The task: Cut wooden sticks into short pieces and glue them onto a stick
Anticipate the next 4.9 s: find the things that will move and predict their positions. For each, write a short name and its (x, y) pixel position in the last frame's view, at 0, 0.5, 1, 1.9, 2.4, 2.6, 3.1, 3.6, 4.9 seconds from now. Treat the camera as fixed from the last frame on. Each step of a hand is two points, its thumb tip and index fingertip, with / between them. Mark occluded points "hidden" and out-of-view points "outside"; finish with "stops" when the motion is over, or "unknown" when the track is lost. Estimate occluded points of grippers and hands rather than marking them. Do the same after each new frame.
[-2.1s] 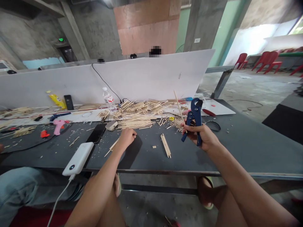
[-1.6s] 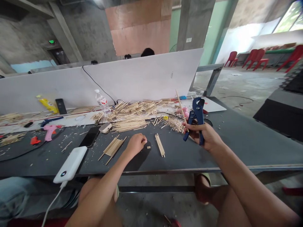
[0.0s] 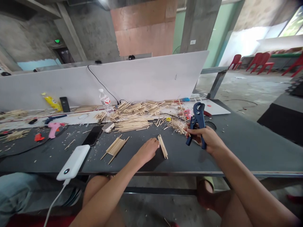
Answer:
blue cutting pliers: (198, 123) (198, 122) (190, 123) (177, 125) (172, 129) (172, 131) (173, 133) (184, 120) (194, 119)
long wooden stick: (183, 113) (183, 113) (176, 115) (165, 117) (161, 119) (160, 121) (156, 121) (167, 130) (172, 131)
glued wooden stick panel: (115, 148) (115, 148) (129, 146) stops
left hand: (152, 147)/(158, 149) (135, 136)/(139, 136) (137, 142)/(139, 144) (153, 144)/(154, 145) (159, 148)/(159, 150) (157, 146)/(157, 148) (159, 144)/(159, 148) (155, 148)/(154, 150) (161, 146)/(162, 146)
right hand: (187, 131)/(189, 126) (186, 130)/(189, 126) (179, 131)/(182, 127) (167, 138)/(170, 131) (156, 139)/(162, 134) (156, 140)/(162, 135) (155, 141)/(161, 137) (166, 129)/(169, 126) (174, 125)/(177, 125)

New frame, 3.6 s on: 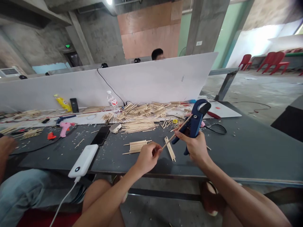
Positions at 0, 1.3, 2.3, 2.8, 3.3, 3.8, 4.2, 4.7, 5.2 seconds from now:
blue cutting pliers: (195, 122) (205, 121) (161, 140) stops
long wooden stick: (177, 132) (181, 133) (158, 127) (163, 129) stops
left hand: (164, 149)/(162, 152) (171, 148)/(171, 148) (151, 136)/(147, 129) (152, 139)/(148, 134) (152, 139)/(152, 136) stops
right hand: (176, 131)/(179, 128) (184, 127)/(187, 126) (163, 152)/(164, 151) stops

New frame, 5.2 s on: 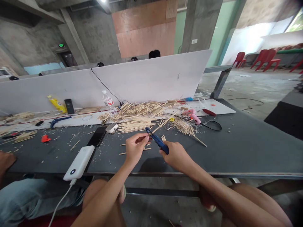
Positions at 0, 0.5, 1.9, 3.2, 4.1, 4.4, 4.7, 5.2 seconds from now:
left hand: (149, 137)/(149, 135) (148, 137)/(149, 136) (148, 138)/(148, 134) (147, 136)/(147, 136) (145, 136)/(145, 135) (146, 136)/(146, 135) (146, 134)/(145, 134) (147, 142)/(149, 144)

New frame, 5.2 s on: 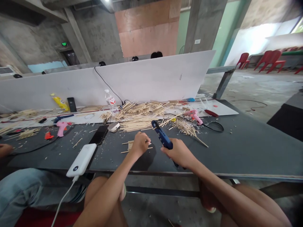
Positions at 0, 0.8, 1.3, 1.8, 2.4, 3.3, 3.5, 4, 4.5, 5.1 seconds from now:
blue cutting pliers: (163, 137) (155, 153) (157, 160) (159, 152) (158, 142) (155, 144) stops
left hand: (149, 141)/(151, 143) (148, 136)/(148, 143) (144, 145)/(147, 148) (143, 137)/(145, 142) (145, 139)/(149, 138) (144, 139)/(145, 145) stops
right hand: (164, 148)/(165, 149) (162, 167)/(148, 166) (176, 183)/(157, 185) (170, 170)/(156, 165) (160, 153)/(162, 153) (157, 154)/(160, 155) stops

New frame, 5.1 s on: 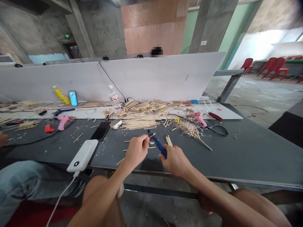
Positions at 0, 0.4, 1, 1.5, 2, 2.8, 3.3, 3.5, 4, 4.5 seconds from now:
blue cutting pliers: (158, 144) (159, 142) (166, 139) (163, 143) (161, 142) (159, 142) (158, 143) (157, 142) (160, 144) (159, 151)
long wooden stick: (136, 149) (137, 148) (141, 141) (138, 145) (137, 145) (135, 147) (135, 147) (135, 147) (136, 147) (132, 153)
left hand: (149, 138)/(149, 146) (150, 137)/(150, 144) (157, 132)/(157, 140) (153, 137)/(152, 143) (152, 136)/(151, 144) (151, 137)/(149, 144) (149, 137)/(150, 143) (148, 137)/(149, 143) (149, 138)/(151, 144) (147, 144)/(148, 150)
right hand: (161, 155)/(163, 154) (162, 153)/(164, 152) (168, 149)/(171, 152) (164, 153)/(167, 154) (162, 151)/(165, 153) (162, 153)/(164, 154) (162, 154)/(163, 156) (161, 153)/(162, 154) (163, 154)/(165, 153) (164, 162)/(164, 162)

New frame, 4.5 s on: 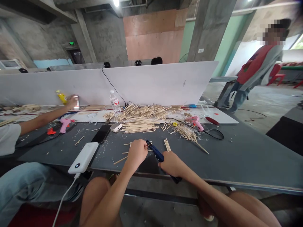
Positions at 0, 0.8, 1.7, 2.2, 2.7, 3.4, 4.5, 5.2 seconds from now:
blue cutting pliers: (158, 154) (165, 141) (184, 131) (182, 134) (183, 131) (191, 130) (160, 141) (161, 145)
long wooden stick: (132, 155) (154, 147) (175, 139) (175, 143) (173, 134) (181, 134) (157, 121) (166, 129)
left hand: (145, 147)/(146, 153) (146, 129)/(145, 132) (148, 132)/(148, 134) (155, 139)/(154, 140) (158, 139)/(158, 137) (165, 144)/(165, 144) (147, 134)/(142, 131) (154, 139)/(154, 139)
right hand: (162, 164)/(162, 164) (160, 150)/(160, 150) (178, 141)/(178, 138) (180, 142)/(175, 140) (173, 137)/(174, 132) (179, 133)/(181, 131) (159, 153)/(161, 152) (162, 155)/(167, 158)

